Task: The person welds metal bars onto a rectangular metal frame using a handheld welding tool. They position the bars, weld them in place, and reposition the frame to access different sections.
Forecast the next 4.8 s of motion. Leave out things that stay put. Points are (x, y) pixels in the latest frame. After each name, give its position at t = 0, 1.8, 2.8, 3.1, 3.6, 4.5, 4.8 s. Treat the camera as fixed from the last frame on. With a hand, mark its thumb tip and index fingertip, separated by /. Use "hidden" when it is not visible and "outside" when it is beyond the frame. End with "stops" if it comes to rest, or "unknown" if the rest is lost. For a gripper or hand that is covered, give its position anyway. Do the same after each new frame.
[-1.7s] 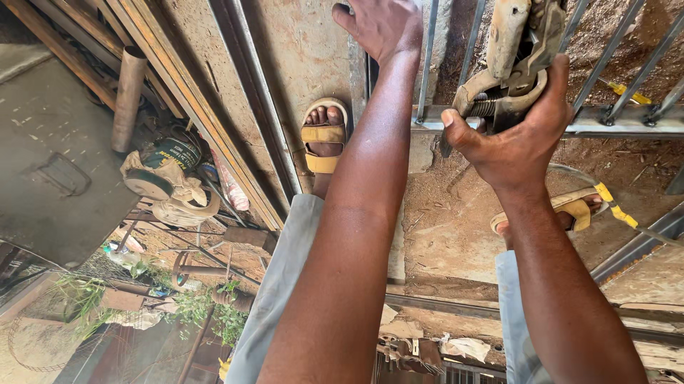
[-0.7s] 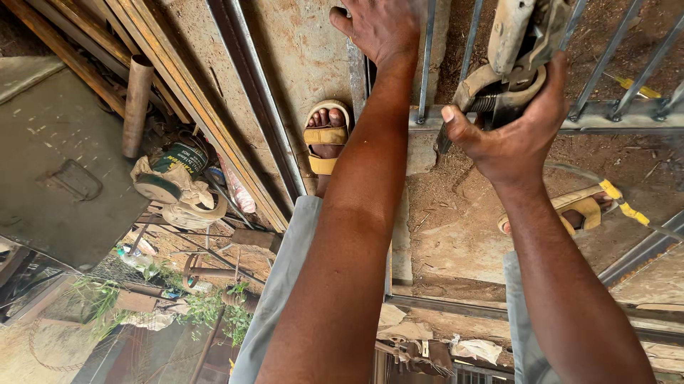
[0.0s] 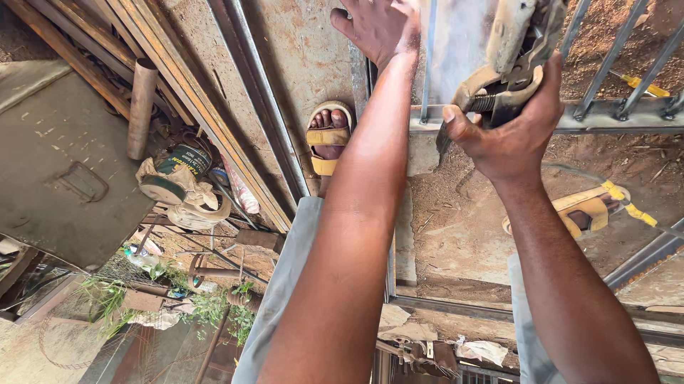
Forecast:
welding electrode holder with black handle: (511, 67) (541, 83) (372, 116) (366, 106) (438, 69) (515, 40) (434, 83)
left hand: outside (390, 1)/outside (442, 243)/(428, 211) (440, 234)/(424, 203) (435, 231)/(422, 197) (422, 227)/(410, 195) (422, 228)/(409, 195)
right hand: (454, 118)/(519, 51) (469, 127)/(541, 62) (369, 140)/(386, 94) (363, 130)/(377, 80) (405, 109)/(433, 68) (454, 91)/(497, 49) (434, 122)/(448, 79)

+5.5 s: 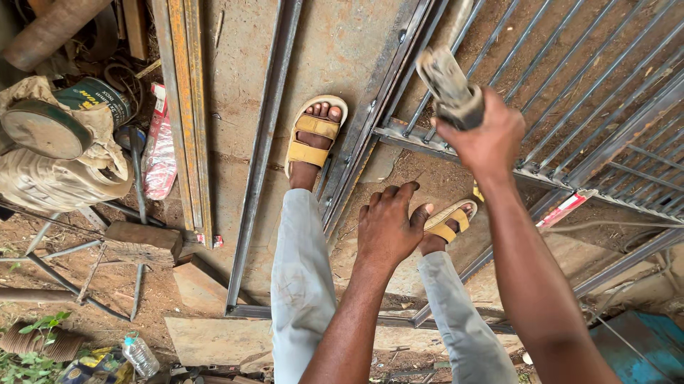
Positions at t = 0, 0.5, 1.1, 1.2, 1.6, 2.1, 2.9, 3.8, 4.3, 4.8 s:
welding electrode holder with black handle: (457, 101) (447, 55) (432, 46) (433, 46) (434, 41) (449, 25) (466, 25) (430, 75) (409, 108) (422, 93)
left hand: (429, 210)/(414, 186) (427, 211)/(412, 187) (412, 204)/(396, 182) (405, 202)/(389, 181) (398, 196)/(384, 178) (392, 194)/(378, 176) (487, 113)/(415, 55) (468, 150)/(391, 93) (449, 173)/(380, 121) (465, 155)/(389, 107)
right hand: (439, 122)/(470, 93) (423, 83)/(455, 51) (405, 72)/(434, 49) (405, 71)/(433, 49) (407, 69)/(433, 47) (411, 62)/(433, 45) (427, 52)/(445, 32) (417, 96)/(443, 65) (397, 125)/(419, 108) (408, 108)/(425, 87)

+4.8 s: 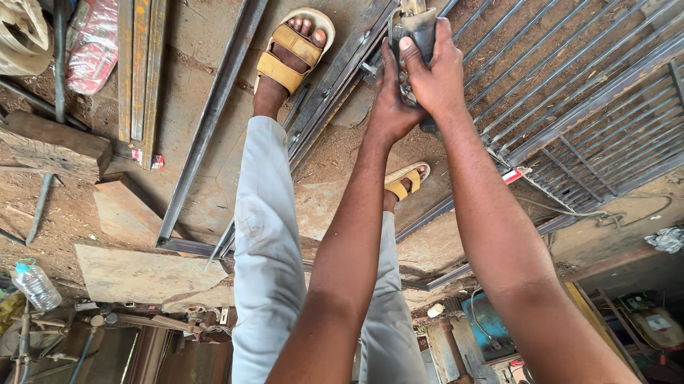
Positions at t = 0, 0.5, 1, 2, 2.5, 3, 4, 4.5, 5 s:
welding electrode holder with black handle: (418, 30) (424, 29) (425, 24) (420, 4) outside outside (382, 78) (381, 71) (383, 64)
left hand: (440, 106)/(380, 39) (449, 102)/(384, 36) (449, 100)/(382, 35) (443, 88)/(378, 26) (447, 86)/(381, 23) (456, 81)/(385, 19) (415, 139)/(360, 92) (414, 137)/(361, 89) (417, 134)/(356, 87)
right hand: (404, 41)/(424, 23) (412, 34)/(432, 5) (411, 30)/(428, 8) (410, 14)/outside (415, 7)/outside outside (376, 95)/(390, 82) (373, 88)/(400, 65) (374, 80)/(389, 65)

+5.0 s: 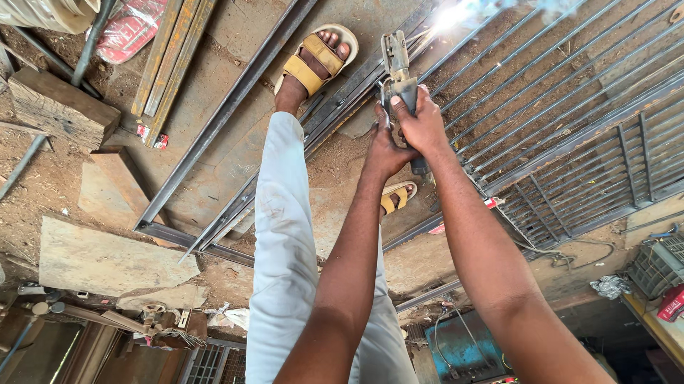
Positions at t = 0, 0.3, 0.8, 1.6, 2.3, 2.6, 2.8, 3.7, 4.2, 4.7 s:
welding electrode holder with black handle: (403, 87) (408, 85) (412, 82) (418, 77) (371, 134) (366, 137) (372, 132) (377, 114) (388, 111) (394, 107)
left hand: (424, 154)/(373, 105) (428, 152)/(376, 100) (429, 153)/(378, 98) (433, 148)/(379, 92) (398, 190)/(352, 143) (389, 193)/(346, 146) (392, 188)/(350, 140) (402, 177)/(356, 130) (413, 173)/(359, 130) (415, 173)/(361, 126)
right hand: (394, 100)/(407, 90) (400, 98)/(408, 88) (404, 94)/(412, 91) (410, 88)/(414, 87) (367, 150)/(380, 136) (361, 151)/(373, 137) (366, 144)/(378, 132) (370, 128)/(380, 122) (381, 126)/(388, 118) (385, 120)/(392, 116)

